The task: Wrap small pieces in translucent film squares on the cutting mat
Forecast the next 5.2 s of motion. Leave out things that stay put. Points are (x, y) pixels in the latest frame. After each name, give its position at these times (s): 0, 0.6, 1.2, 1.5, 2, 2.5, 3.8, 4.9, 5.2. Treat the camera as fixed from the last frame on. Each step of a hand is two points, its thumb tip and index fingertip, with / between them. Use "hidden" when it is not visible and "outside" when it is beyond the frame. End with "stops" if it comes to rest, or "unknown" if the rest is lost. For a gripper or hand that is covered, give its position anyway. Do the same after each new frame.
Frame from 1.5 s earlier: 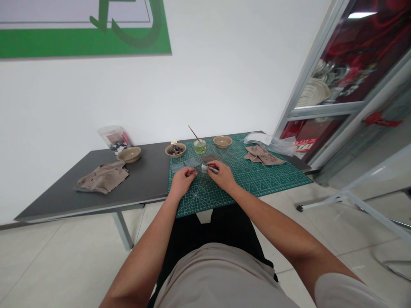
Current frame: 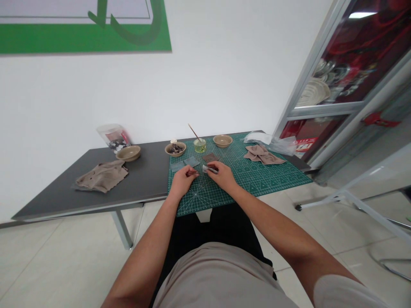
small grey folded sheet: (206, 169) (207, 169) (207, 169) (206, 169) (208, 166) (219, 158) (219, 155) hidden hidden
right hand: (208, 171)/(206, 167) (208, 170)/(207, 169) (208, 171)/(207, 170) (208, 172)/(206, 170) (210, 168)/(210, 168) (219, 160)/(221, 153) (218, 158)/(216, 154) (205, 164)/(207, 160) (208, 163)/(208, 163)

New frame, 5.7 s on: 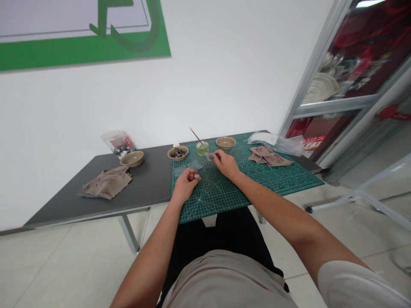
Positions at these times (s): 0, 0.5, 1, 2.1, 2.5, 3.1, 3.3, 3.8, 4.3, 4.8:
brown-grey square sheet: (211, 157) (215, 160) (218, 166) (200, 171) (201, 173) stops
right hand: (214, 157)/(213, 155) (215, 163)/(216, 163) (216, 169)/(216, 169) (203, 178)/(196, 170) stops

